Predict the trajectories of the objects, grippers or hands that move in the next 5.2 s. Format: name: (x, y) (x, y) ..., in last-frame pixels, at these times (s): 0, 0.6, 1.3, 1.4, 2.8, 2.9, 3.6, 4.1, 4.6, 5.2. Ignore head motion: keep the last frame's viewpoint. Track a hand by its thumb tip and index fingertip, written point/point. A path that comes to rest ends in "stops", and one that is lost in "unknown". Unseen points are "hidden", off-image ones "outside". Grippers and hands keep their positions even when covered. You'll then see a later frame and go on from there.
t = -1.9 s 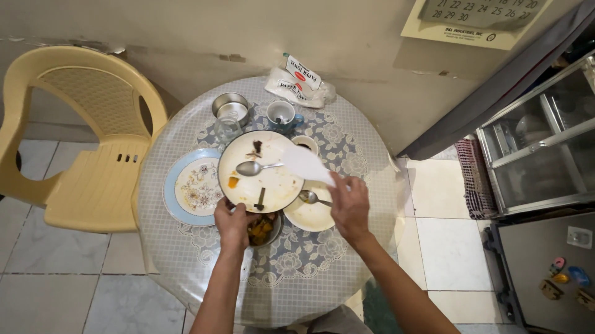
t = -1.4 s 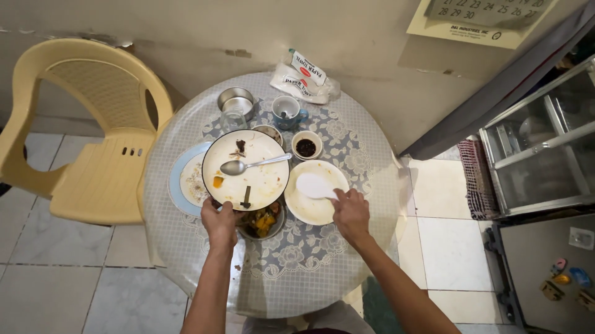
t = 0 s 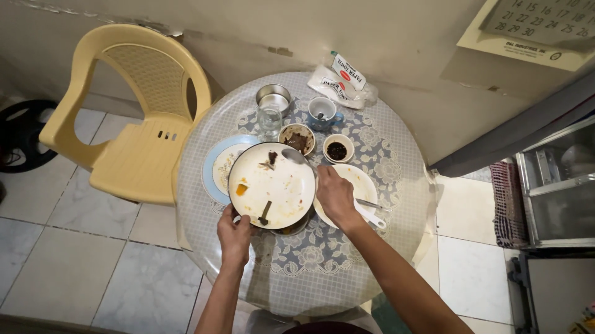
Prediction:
white plate with black rim: (271, 186) (279, 184) (276, 178) (277, 178) (282, 158) (282, 159) (283, 163) stops
metal spoon: (300, 160) (271, 190) (294, 154) (294, 154) (281, 178) (286, 183) (292, 164) (293, 185) (312, 150) (308, 159)
left hand: (247, 215)/(241, 201) (251, 206)/(246, 191) (247, 204)/(239, 188) (247, 204)/(241, 187) (248, 179)/(243, 160) (248, 178)/(242, 159) (247, 180)/(244, 164) (247, 181)/(244, 165) (247, 184)/(243, 167) (245, 183)/(240, 166)
right hand: (321, 178)/(319, 172) (304, 185)/(294, 183) (323, 169)/(315, 160) (320, 169)/(314, 161) (319, 187)/(301, 175) (324, 192)/(305, 179) (329, 186)/(314, 169) (330, 205)/(316, 186) (346, 176)/(337, 161) (345, 181)/(332, 166)

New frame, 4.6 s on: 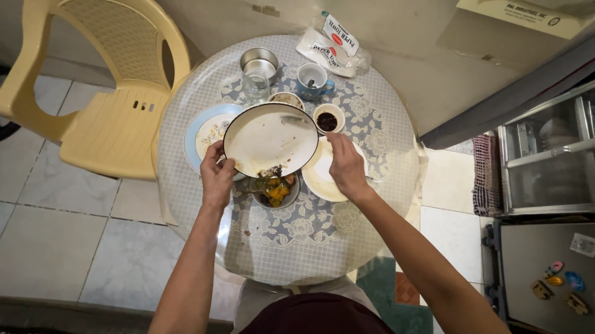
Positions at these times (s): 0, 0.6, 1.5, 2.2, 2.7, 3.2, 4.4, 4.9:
metal spoon: (302, 123) (298, 133) (282, 172) (268, 160) (290, 166) (287, 164) (294, 162) (279, 157)
right hand: (338, 150)/(329, 134) (336, 156)/(324, 140) (325, 182)/(306, 168) (304, 167)/(287, 157) (318, 171)/(307, 162) (318, 172)/(305, 162) (330, 180)/(315, 164) (317, 177)/(300, 160)

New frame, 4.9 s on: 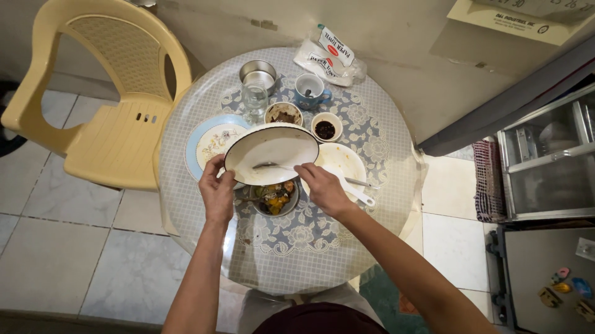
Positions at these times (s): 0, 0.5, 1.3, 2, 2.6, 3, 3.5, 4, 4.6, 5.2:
white plate with black rim: (271, 155) (264, 147) (243, 142) (214, 157) (222, 154) (224, 153) (224, 151) (218, 148) stops
metal spoon: (276, 165) (279, 187) (289, 187) (276, 149) (263, 153) (264, 161) (264, 165) (274, 161) (296, 140) (302, 138)
left hand: (232, 171)/(227, 157) (228, 170)/(221, 154) (221, 175)/(218, 164) (204, 190)/(197, 184) (213, 187)/(207, 180) (218, 184)/(216, 180) (222, 186)/(221, 182) (239, 167)/(233, 157) (268, 137)/(259, 132) (269, 141)/(264, 125)
right hand: (313, 184)/(297, 168) (316, 193)/(299, 183) (309, 183)/(307, 182) (290, 167)/(290, 166) (278, 168)/(282, 169) (283, 175)/(285, 176) (283, 179)/(285, 179) (291, 175)/(295, 176) (308, 158)/(309, 161) (316, 156)/(317, 159)

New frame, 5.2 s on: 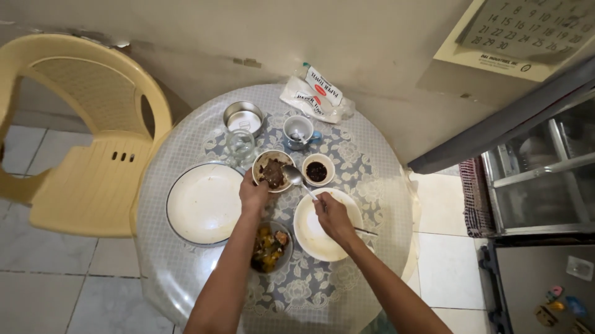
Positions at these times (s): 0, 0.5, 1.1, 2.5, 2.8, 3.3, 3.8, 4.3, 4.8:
metal spoon: (299, 182) (275, 206) (271, 214) (277, 228) (277, 232) (275, 211) (273, 212) (273, 206) (272, 220)
small white bowl with brown food: (273, 172) (261, 210) (262, 238) (253, 228) (254, 228) (261, 230) stops
left hand: (265, 184)/(258, 167) (250, 223)/(241, 192) (247, 247)/(244, 209) (246, 238)/(247, 204) (246, 239)/(249, 204) (252, 236)/(244, 200) (249, 236)/(244, 200) (243, 237)/(240, 198) (246, 239)/(247, 202)
right hand: (316, 201)/(317, 203) (307, 219)/(300, 207) (309, 221)/(284, 208) (311, 232)/(293, 221) (314, 239)/(294, 225) (306, 225)/(291, 210) (311, 230)/(293, 211) (309, 225)/(290, 209) (309, 230)/(289, 219)

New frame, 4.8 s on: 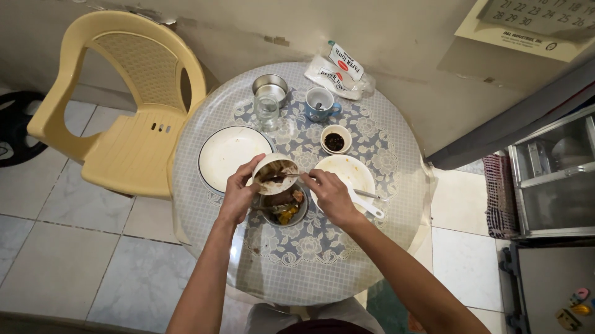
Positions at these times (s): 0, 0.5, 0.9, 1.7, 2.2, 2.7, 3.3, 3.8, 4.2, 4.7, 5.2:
metal spoon: (286, 174) (288, 174) (292, 169) (295, 168) (298, 179) (300, 180) (300, 190) (301, 178) (295, 191) (299, 191) (309, 173)
small white bowl with brown food: (275, 174) (276, 174) (276, 175) (276, 174) (281, 176) (280, 178) (281, 176) (282, 174) (277, 174) (266, 171) (264, 170)
left hand: (262, 190)/(265, 156) (266, 189)/(268, 156) (268, 189)/(266, 159) (269, 192)/(269, 158) (274, 193)/(276, 164) (272, 198)/(275, 169) (269, 195)/(274, 167) (267, 195)/(276, 164) (268, 191)/(270, 164) (257, 186)/(246, 156) (251, 178)/(245, 162)
right hand: (320, 188)/(302, 174) (316, 186)/(301, 172) (324, 185)/(306, 169) (325, 190)/(312, 169) (331, 194)/(310, 180) (335, 195)/(312, 181) (335, 199)/(312, 189) (330, 194)/(311, 179) (333, 202)/(310, 190) (331, 197)/(317, 191) (332, 187)/(331, 184)

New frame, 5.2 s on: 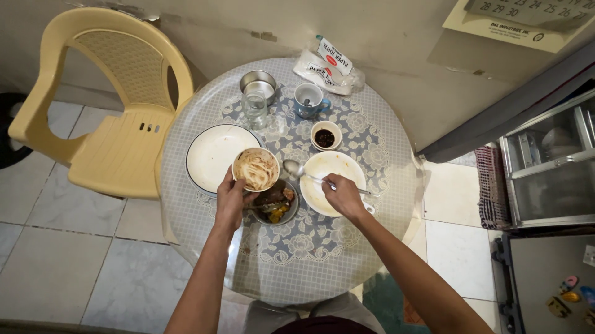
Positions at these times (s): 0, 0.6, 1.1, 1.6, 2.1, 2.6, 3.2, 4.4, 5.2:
metal spoon: (301, 172) (285, 172) (302, 161) (336, 181) (344, 181) (346, 169) (339, 159) (340, 149) (301, 163)
small white bowl with brown food: (256, 170) (278, 174) (281, 174) (296, 178) (323, 185) stops
small white cup of dark sauce: (325, 136) (325, 136) (325, 136) (325, 136) (325, 136) (325, 136) (325, 136) (321, 141) (287, 163)
left hand: (243, 179)/(237, 163) (263, 182)/(260, 165) (267, 182)/(265, 165) (283, 179)/(280, 165) (314, 184)/(312, 171) (305, 169)/(300, 161) (308, 149)/(307, 142) (307, 141)/(304, 139) (271, 167)/(268, 166)
right hand: (325, 185)/(324, 182) (311, 185)/(306, 178) (325, 174)/(322, 173) (352, 189)/(353, 192) (357, 194)/(356, 191) (362, 193)/(359, 182) (359, 174)/(357, 172) (359, 165)/(356, 164) (325, 176)/(321, 173)

